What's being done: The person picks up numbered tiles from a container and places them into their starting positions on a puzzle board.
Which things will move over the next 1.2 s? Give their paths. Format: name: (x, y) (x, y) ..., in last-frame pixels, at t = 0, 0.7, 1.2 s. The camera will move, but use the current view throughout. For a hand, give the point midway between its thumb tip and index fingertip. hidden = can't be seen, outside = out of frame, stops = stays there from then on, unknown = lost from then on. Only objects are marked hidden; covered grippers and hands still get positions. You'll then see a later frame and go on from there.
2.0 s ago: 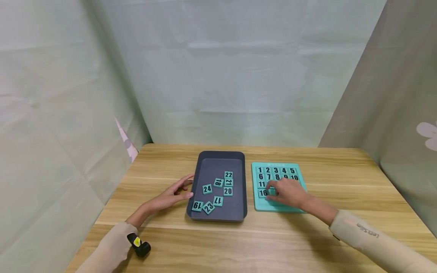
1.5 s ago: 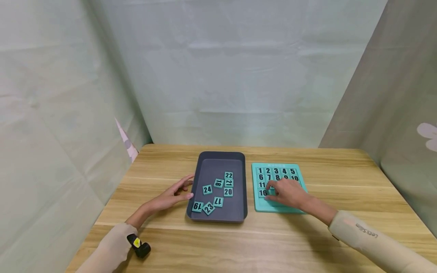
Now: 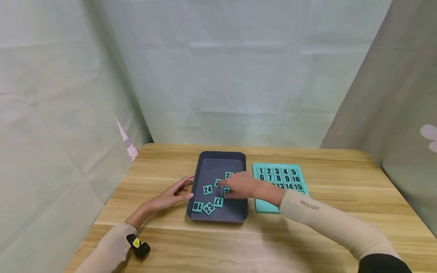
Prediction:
right hand: (215, 194) (213, 201) (211, 203)

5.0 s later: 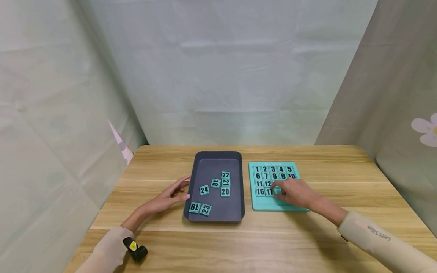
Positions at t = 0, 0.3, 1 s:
right hand: (266, 194) (266, 194) (255, 189)

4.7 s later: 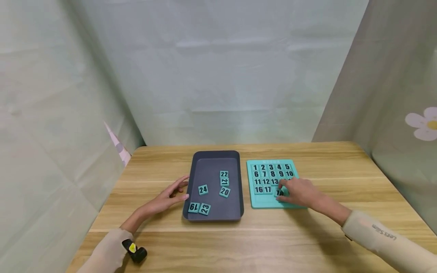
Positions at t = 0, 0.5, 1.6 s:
right hand: (272, 196) (276, 195) (261, 185)

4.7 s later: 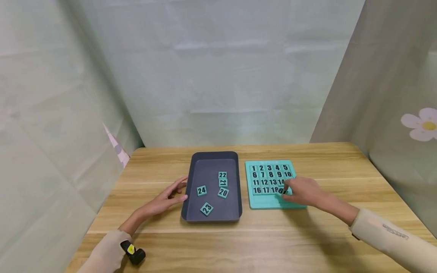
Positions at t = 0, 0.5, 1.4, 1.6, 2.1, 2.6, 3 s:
right hand: (277, 196) (280, 196) (281, 195) (280, 194) (282, 195) (281, 194) (273, 185)

